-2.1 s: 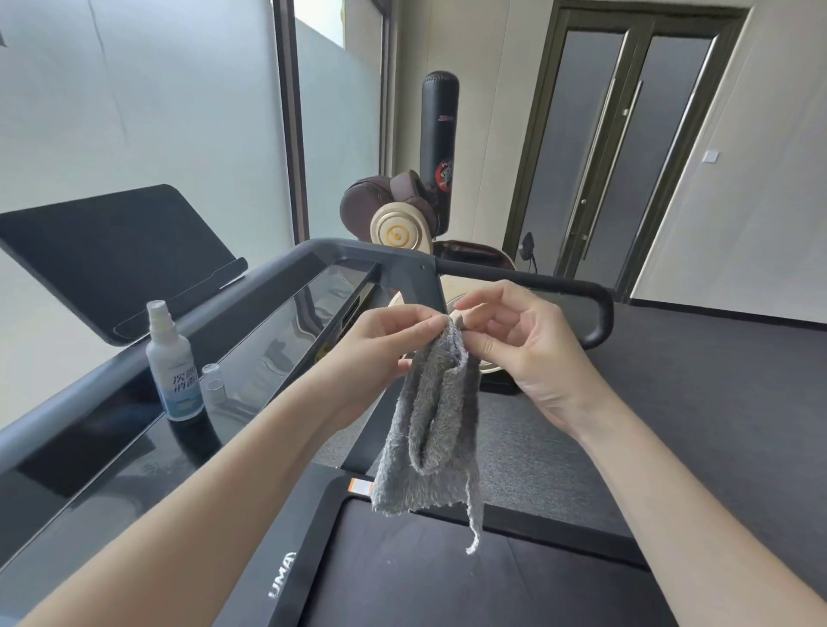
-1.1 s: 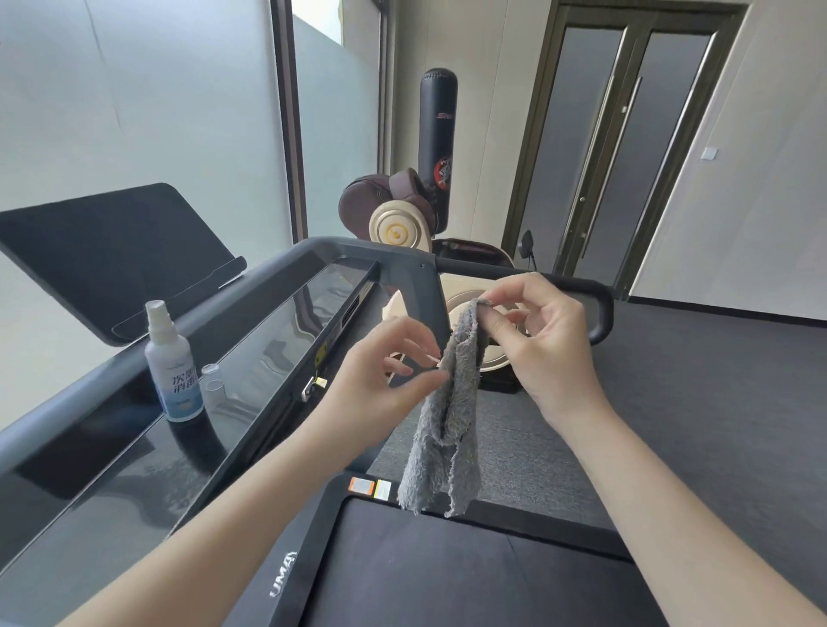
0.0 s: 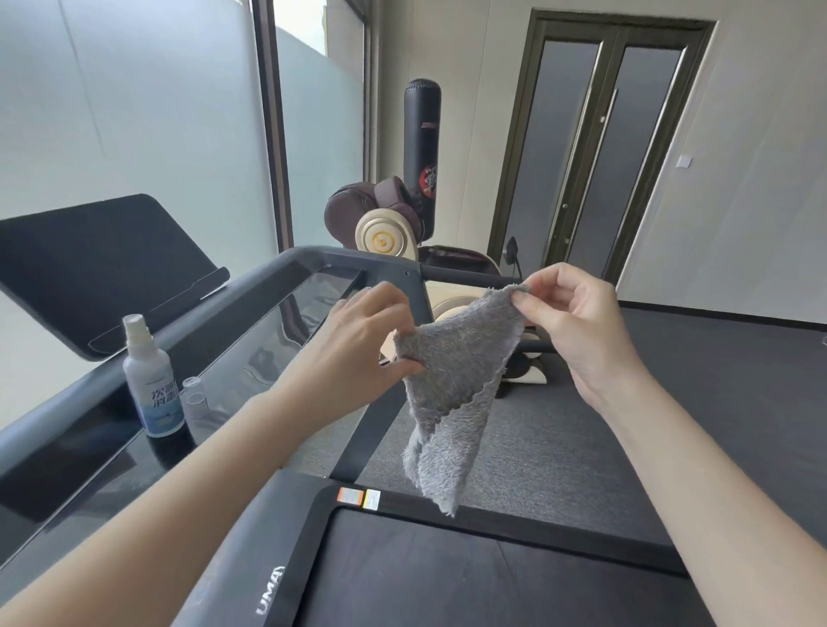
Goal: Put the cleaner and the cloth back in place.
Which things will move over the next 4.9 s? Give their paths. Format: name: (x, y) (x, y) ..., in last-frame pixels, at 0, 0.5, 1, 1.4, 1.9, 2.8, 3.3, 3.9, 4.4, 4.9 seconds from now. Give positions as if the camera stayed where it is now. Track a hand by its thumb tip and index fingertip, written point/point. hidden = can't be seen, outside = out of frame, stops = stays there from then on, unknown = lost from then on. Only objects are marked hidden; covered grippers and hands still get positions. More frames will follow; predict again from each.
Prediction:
grey cleaning cloth: (456, 388) (442, 389) (427, 394) (449, 369) (472, 397) (469, 397) (480, 409) (463, 391) (456, 383) (436, 368)
left hand: (423, 370)/(405, 344) (396, 357)/(406, 340) (416, 331)/(439, 299) (399, 340)/(408, 332) (412, 372)/(426, 360) (419, 390)/(397, 379) (462, 400)/(454, 372) (433, 349)/(412, 332) (396, 323)/(378, 319) (382, 291)/(388, 266)
right hand: (512, 295)/(520, 293) (490, 291)/(495, 291) (490, 297)/(493, 298) (498, 287)/(503, 286) (494, 295)/(498, 296) (503, 305)/(509, 305) (508, 310)/(513, 311) (523, 305)/(530, 305) (511, 302)/(519, 295) (499, 285)/(491, 281)

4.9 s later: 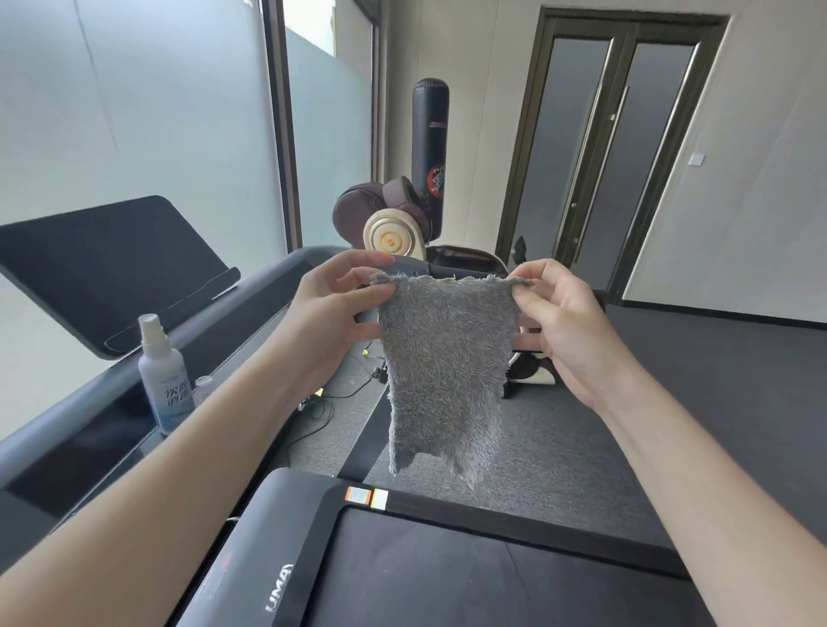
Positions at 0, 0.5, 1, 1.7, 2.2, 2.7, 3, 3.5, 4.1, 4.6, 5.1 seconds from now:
grey cleaning cloth: (446, 368) (450, 368) (428, 346) (402, 339) (402, 358) (422, 354) (420, 354) (424, 342) (437, 349) (421, 350) (308, 388)
left hand: (392, 292)/(398, 266) (404, 306)/(436, 337) (412, 306)/(431, 280) (391, 291)/(397, 248) (392, 295)/(397, 255) (379, 340)/(388, 308) (389, 351)/(393, 321) (385, 319)/(381, 299) (386, 323)/(389, 336) (366, 314)/(381, 321) (261, 376)/(245, 337)
right hand: (509, 285)/(502, 281) (486, 250)/(479, 238) (504, 287)/(492, 287) (468, 317)/(454, 295) (431, 335)/(438, 289) (450, 307)/(437, 293) (448, 319)/(438, 290) (453, 311)/(451, 272) (464, 308)/(463, 286) (457, 306)/(464, 306) (334, 318)/(353, 306)

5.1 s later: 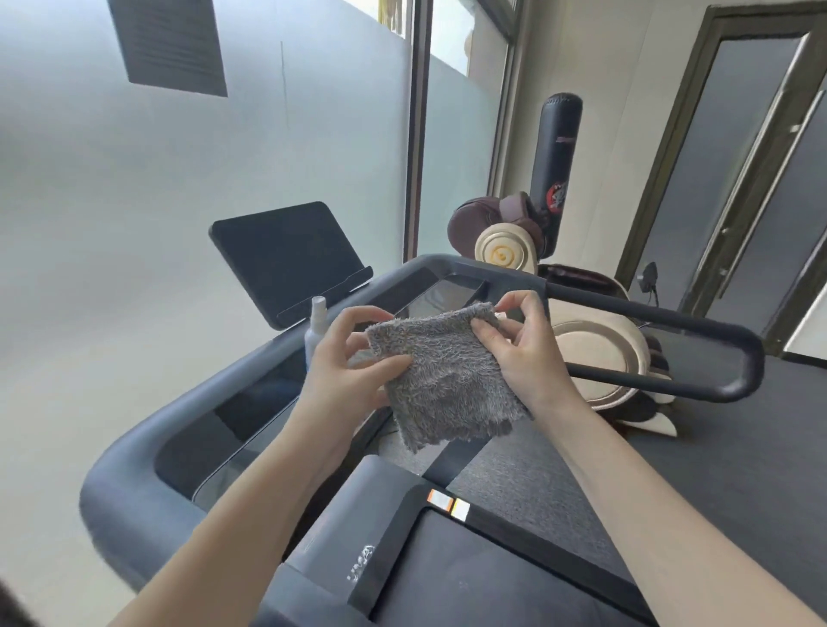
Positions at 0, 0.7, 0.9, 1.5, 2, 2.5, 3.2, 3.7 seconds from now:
grey cleaning cloth: (446, 378) (286, 436) (290, 441) (274, 451) (289, 454) stops
clear spray bottle cap: (343, 365) (343, 365) (343, 365) (343, 365) (343, 366) (338, 339) (330, 301) (330, 306)
left hand: (408, 360)/(399, 325) (285, 467)/(250, 415) (274, 467)/(244, 423) (301, 474)/(258, 422) (297, 418)/(255, 364) (335, 368)/(323, 338) (333, 363)/(327, 339) (332, 364)/(329, 342)
right hand: (471, 319)/(493, 310) (298, 407)/(293, 373) (306, 414)/(282, 389) (293, 439)/(277, 408) (343, 378)/(333, 369) (343, 371)/(330, 362) (308, 300)/(310, 293) (309, 306)/(313, 304)

